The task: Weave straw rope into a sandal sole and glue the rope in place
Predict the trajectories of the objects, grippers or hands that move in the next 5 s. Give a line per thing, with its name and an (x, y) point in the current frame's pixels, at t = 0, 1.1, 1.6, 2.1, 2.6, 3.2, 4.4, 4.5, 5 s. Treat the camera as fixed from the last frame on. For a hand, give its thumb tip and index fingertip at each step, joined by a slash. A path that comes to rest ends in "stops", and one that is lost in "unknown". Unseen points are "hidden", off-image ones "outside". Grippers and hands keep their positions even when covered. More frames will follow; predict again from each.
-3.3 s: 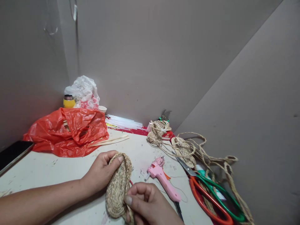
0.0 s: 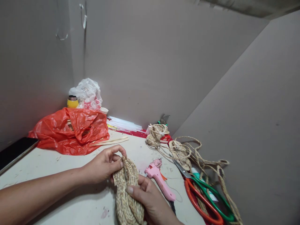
woven straw rope sandal sole: (127, 193) (126, 195) (125, 194) (126, 195) (128, 194) (127, 194) (129, 187) (129, 187) (126, 186)
left hand: (128, 163)/(125, 160) (128, 168)/(123, 163) (125, 167)/(122, 160) (125, 168)/(123, 162) (128, 166)/(126, 161) (128, 167)/(126, 162) (128, 164)/(127, 163) stops
right hand: (131, 190)/(125, 182) (126, 198)/(121, 183) (127, 191)/(128, 177) (127, 192)/(123, 185) (129, 193)/(124, 184) (129, 193)/(124, 184) (131, 187)/(126, 180) (130, 187)/(124, 180) (129, 189)/(122, 184)

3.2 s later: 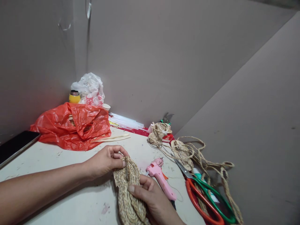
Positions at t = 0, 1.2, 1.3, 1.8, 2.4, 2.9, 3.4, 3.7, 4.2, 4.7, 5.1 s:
woven straw rope sandal sole: (129, 192) (131, 186) (131, 185) (127, 183) (115, 171) (110, 180) (110, 183) (110, 184) (109, 189) (113, 164) (116, 173)
left hand: (130, 166)/(128, 159) (130, 162)/(129, 161) (130, 160)/(129, 160) (131, 161)/(126, 162) (122, 147)/(119, 148) (122, 157)/(120, 158) (122, 161)/(121, 162) (123, 162)/(122, 163) (123, 168)/(125, 168) (119, 150)/(120, 153) (123, 152)/(123, 152)
right hand: (130, 191)/(125, 181) (132, 185)/(127, 178) (132, 186)/(126, 178) (130, 187)/(123, 182) (142, 173)/(136, 170) (165, 157)/(161, 154) (168, 165)/(164, 157) (164, 168)/(164, 156) (161, 157)/(158, 145) (164, 166)/(167, 174) (162, 178)/(161, 172)

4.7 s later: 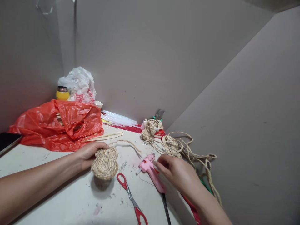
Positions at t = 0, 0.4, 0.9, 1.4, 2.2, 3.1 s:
woven straw rope sandal sole: (105, 164) (108, 173) (107, 183) (109, 190) (111, 190) (111, 173)
pink hot glue gun: (150, 169) (146, 167) hidden (135, 151) (137, 145) (121, 155)
left hand: (111, 149)/(112, 152) (115, 151)/(115, 151) (120, 160)/(118, 159) (124, 173)/(121, 173) (124, 169)/(123, 171) (119, 154)/(116, 154)
right hand: (156, 162)/(158, 169) (153, 174)/(152, 168) (170, 174)/(167, 172) (127, 163)/(129, 170) (139, 154)/(141, 162) (127, 170)/(127, 174)

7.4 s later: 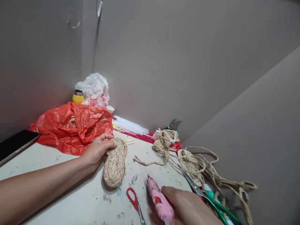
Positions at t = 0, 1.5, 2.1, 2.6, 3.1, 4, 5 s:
woven straw rope sandal sole: (115, 162) (116, 191) (115, 193) (116, 192) (116, 192) (115, 192) (118, 188)
left hand: (118, 145)/(114, 140) (128, 174)/(128, 169) (128, 176)/(129, 171) (135, 176)/(130, 170) (132, 177)/(130, 170) (130, 176)/(130, 171) (133, 176)/(131, 171)
right hand: (161, 209)/(167, 213) (141, 176)/(142, 180) (137, 170)/(140, 173) (141, 170)/(141, 172) (140, 169)/(140, 171) (137, 175)/(133, 173) (139, 172)/(135, 169)

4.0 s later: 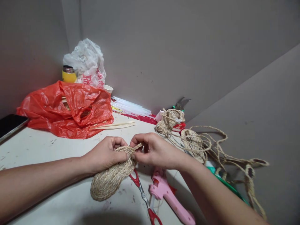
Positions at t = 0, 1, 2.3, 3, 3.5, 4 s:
woven straw rope sandal sole: (113, 174) (116, 170) (115, 171) (114, 155) (117, 159) (119, 160)
pink hot glue gun: (165, 191) (165, 191) (165, 191) (165, 191) (169, 184) (177, 174)
left hand: (129, 158)/(129, 153) (133, 158)/(130, 153) (133, 155)/(128, 153) (124, 136)/(119, 137) (125, 138)/(120, 142) (126, 143)/(124, 142)
right hand: (137, 156)/(133, 155) (139, 154)/(135, 151) (137, 152)/(133, 151) (171, 188)/(174, 184) unknown

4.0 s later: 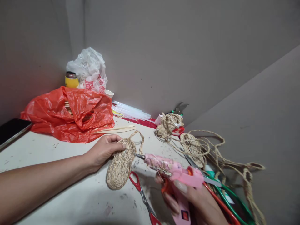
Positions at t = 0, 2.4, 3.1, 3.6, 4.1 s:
woven straw rope sandal sole: (121, 164) (125, 171) (122, 163) (118, 164) (127, 199)
pink hot glue gun: (177, 177) hidden (196, 180) (182, 179) (167, 178)
left hand: (128, 147)/(126, 147) (134, 157)/(131, 152) (128, 148)/(128, 143) (127, 146)/(130, 140) (138, 191)/(139, 180)

